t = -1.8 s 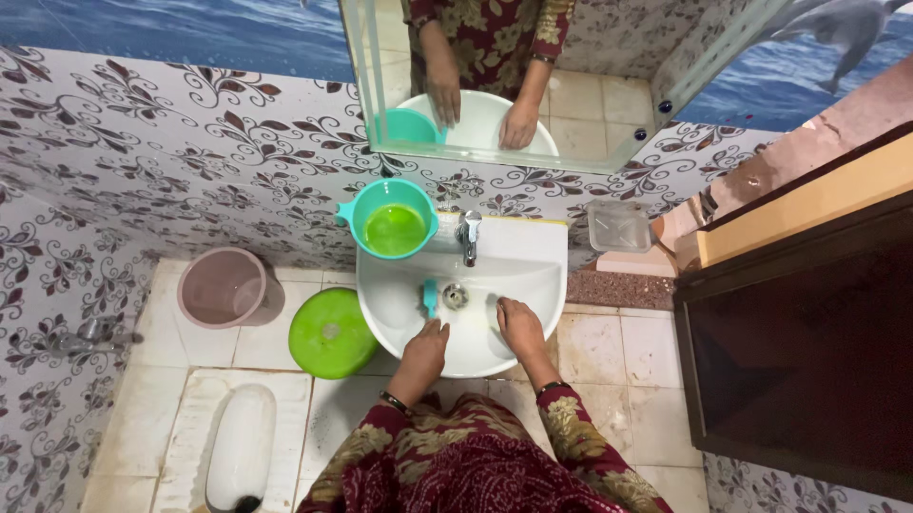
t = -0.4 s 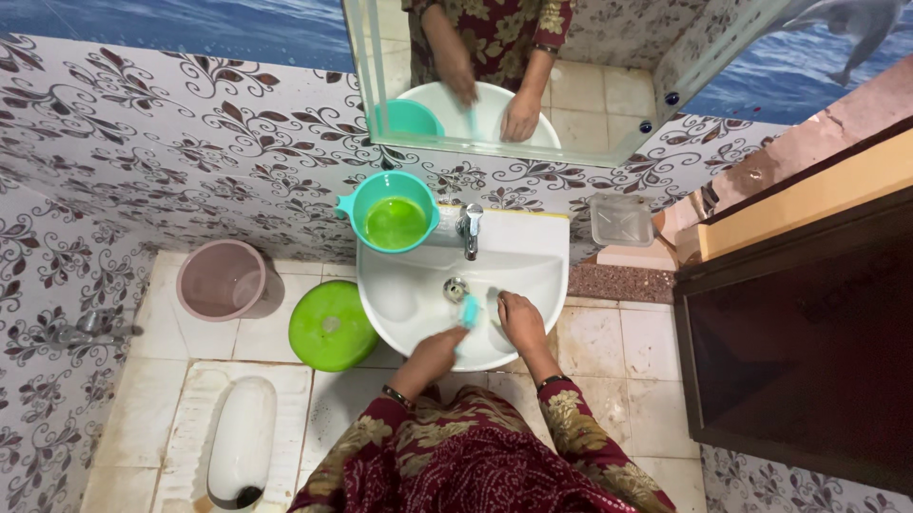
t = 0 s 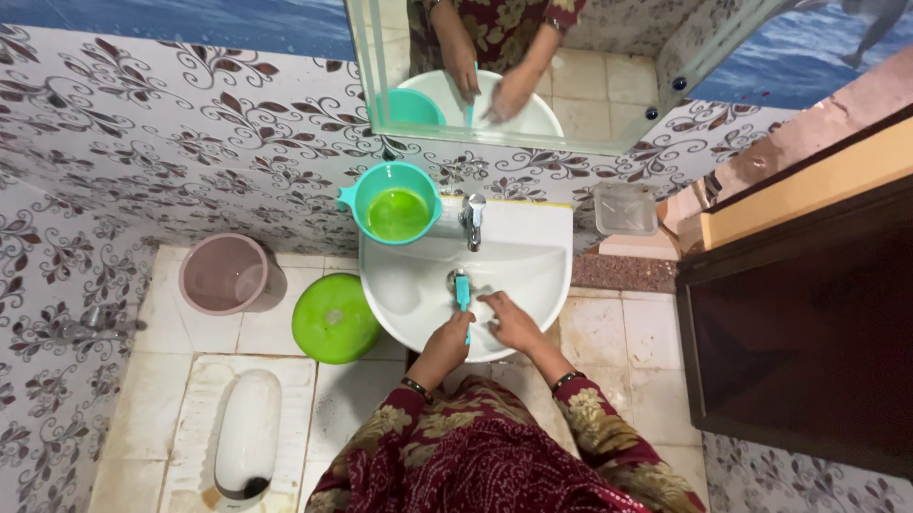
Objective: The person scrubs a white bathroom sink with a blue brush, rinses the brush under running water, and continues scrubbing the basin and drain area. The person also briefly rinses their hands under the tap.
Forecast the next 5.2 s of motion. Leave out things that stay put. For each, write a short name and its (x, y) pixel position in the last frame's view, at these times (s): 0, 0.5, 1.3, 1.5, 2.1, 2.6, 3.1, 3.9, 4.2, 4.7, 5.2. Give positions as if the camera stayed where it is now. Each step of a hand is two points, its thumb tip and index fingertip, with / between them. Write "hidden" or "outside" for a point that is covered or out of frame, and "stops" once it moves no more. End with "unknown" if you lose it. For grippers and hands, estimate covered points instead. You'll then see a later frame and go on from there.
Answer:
turquoise scrub brush: (464, 306) (483, 328) (460, 330) (497, 310) (472, 318) (502, 302) (464, 326) (464, 329) (471, 325) (463, 325) (507, 299)
left hand: (464, 335)/(471, 319) (446, 310)/(451, 296) (429, 316)/(435, 290) stops
right hand: (490, 327)/(480, 300) (486, 351)/(478, 333) (464, 344)/(459, 336) (493, 336)/(489, 318) (482, 329)/(472, 324) (502, 327)/(495, 315) (469, 340)/(460, 333) (470, 339)/(461, 334) (473, 343)/(470, 336) (467, 336)/(459, 333) (507, 324)/(502, 314)

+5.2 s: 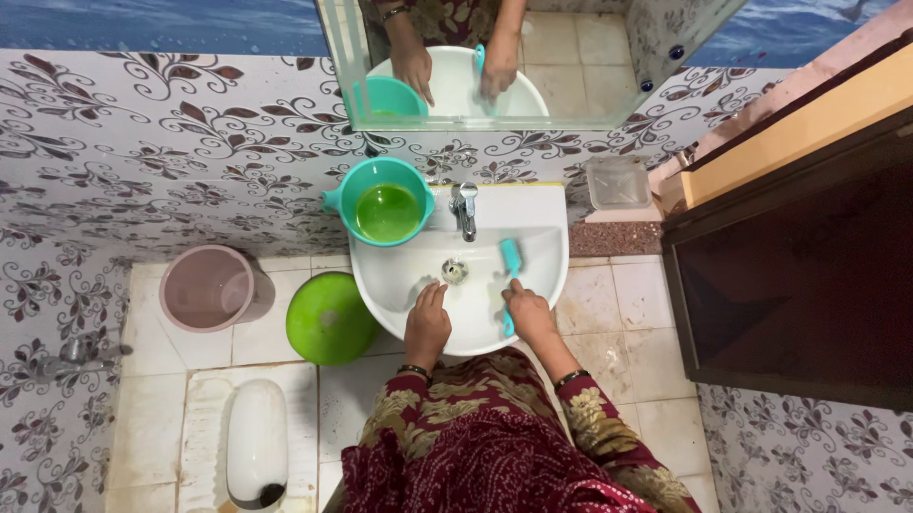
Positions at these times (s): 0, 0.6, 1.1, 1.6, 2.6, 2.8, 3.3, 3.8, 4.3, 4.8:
turquoise scrub brush: (511, 285) (468, 327) (493, 300) (500, 303) (474, 316) (503, 297) (473, 323) (489, 309) (508, 302) (470, 322)
right hand: (514, 310)/(507, 301) (474, 335)/(462, 333) (497, 317)/(490, 310) (500, 321)/(495, 313) (482, 327)/(472, 325) (504, 319)/(499, 310) (479, 334)/(470, 332) (496, 321)/(487, 317) (502, 321)/(500, 314) (475, 334)/(467, 334)

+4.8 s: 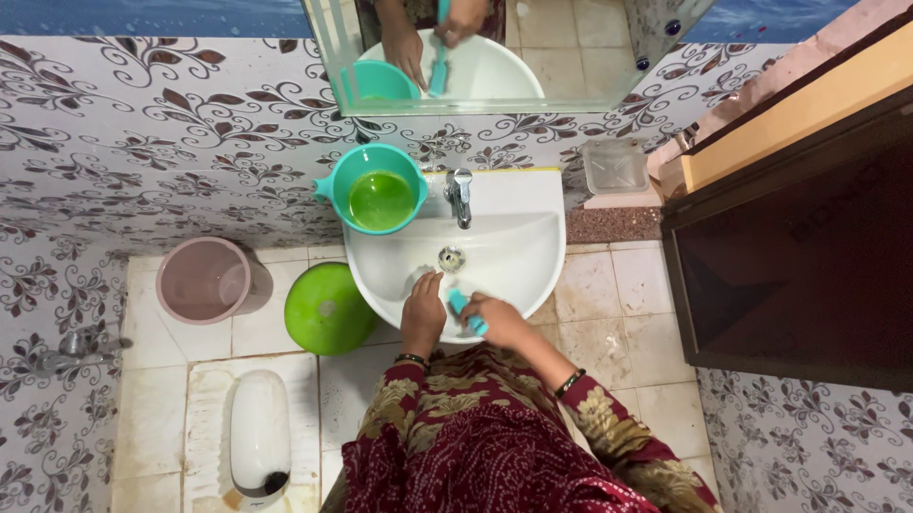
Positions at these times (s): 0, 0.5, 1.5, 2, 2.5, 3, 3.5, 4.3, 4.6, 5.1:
turquoise scrub brush: (466, 311) (507, 280) (431, 293) (471, 312) (500, 274) (489, 287) (468, 318) (472, 315) (468, 306) (465, 272)
left hand: (432, 297)/(438, 274) (431, 295)/(438, 274) (432, 284)/(420, 260) (437, 287)/(428, 262) stops
right hand: (471, 322)/(464, 323) (504, 301)/(500, 294) (449, 303)/(436, 295) (474, 318)/(459, 310) (500, 301)/(488, 288) (494, 313)/(482, 300) (473, 320)/(461, 315) (477, 320)/(462, 313) (483, 313)/(469, 304) (473, 284)/(463, 275)

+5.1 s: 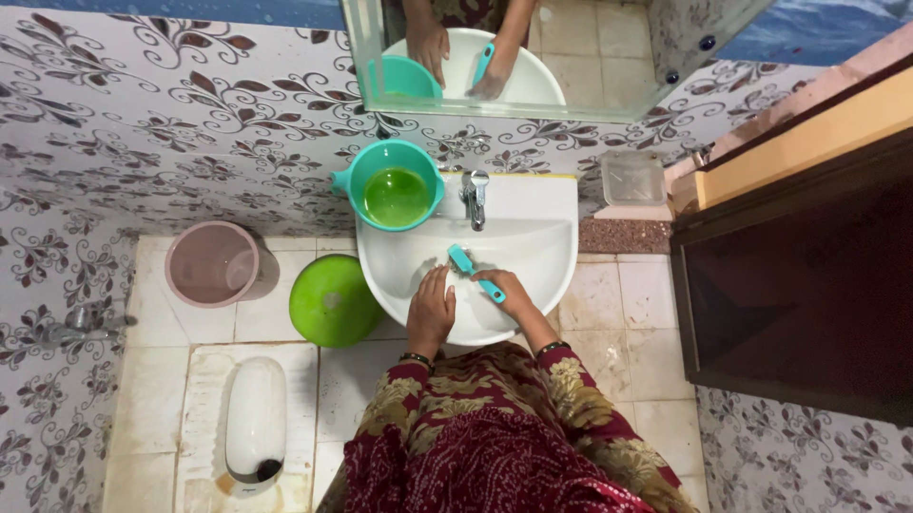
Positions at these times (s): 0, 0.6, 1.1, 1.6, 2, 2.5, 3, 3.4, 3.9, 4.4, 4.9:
turquoise scrub brush: (476, 274) (489, 265) (505, 272) (476, 312) (526, 269) (479, 267) (497, 291) (498, 291) (514, 286) (485, 305) (476, 314)
right hand: (484, 286)/(474, 277) (494, 266)/(486, 266) (502, 289)/(496, 279) (475, 314)/(464, 306) (530, 286)/(519, 274) (490, 280)/(477, 267) (500, 307)/(492, 298) (500, 306)/(494, 299) (512, 309)/(510, 295) (491, 322)/(479, 313) (484, 324)/(468, 320)

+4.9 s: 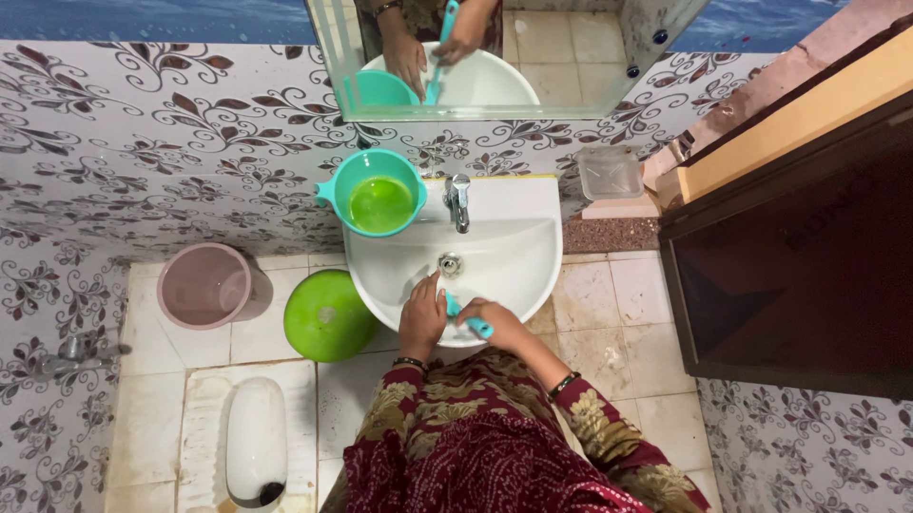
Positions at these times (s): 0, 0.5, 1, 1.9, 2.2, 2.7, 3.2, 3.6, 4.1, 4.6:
turquoise scrub brush: (466, 316) (477, 300) (505, 281) (498, 289) (491, 288) (502, 279) (473, 305) (472, 313) (489, 297) (510, 284)
right hand: (474, 327)/(459, 323) (483, 315)/(469, 303) (511, 309)/(503, 297) (495, 313)/(494, 296) (493, 308)/(489, 295) (508, 306)/(498, 291) (480, 322)/(463, 308) (487, 327)/(469, 318) (493, 312)/(485, 303) (510, 310)/(505, 297)

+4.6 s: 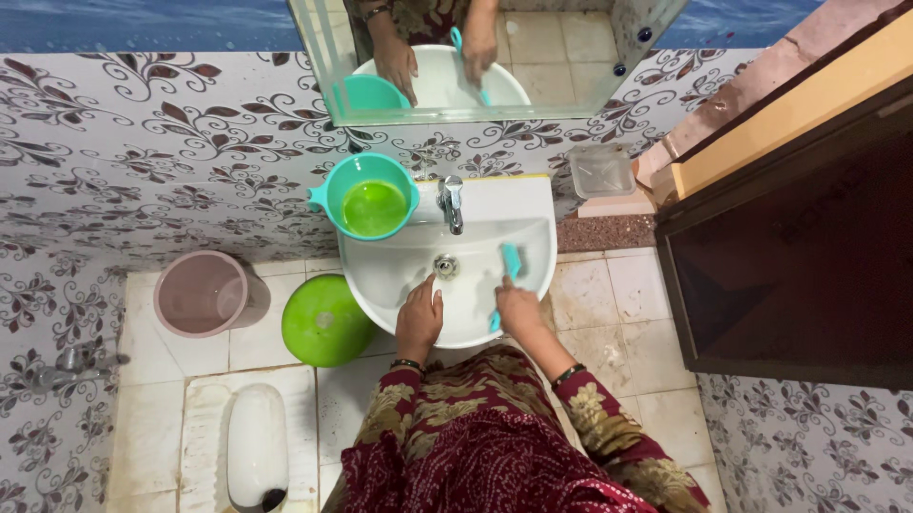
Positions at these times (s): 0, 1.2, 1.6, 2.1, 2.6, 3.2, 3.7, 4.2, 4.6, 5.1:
turquoise scrub brush: (506, 285) (466, 315) (462, 317) (465, 303) (496, 284) (468, 320) (469, 310) (455, 284) (464, 318) (498, 279)
right hand: (507, 311)/(502, 298) (477, 324)/(459, 318) (468, 322)/(452, 314) (472, 312)/(458, 305) (505, 307)/(494, 291) (467, 326)/(454, 319) (468, 314)/(459, 310) (467, 297)/(453, 288) (466, 324)/(455, 317) (498, 304)/(488, 290)

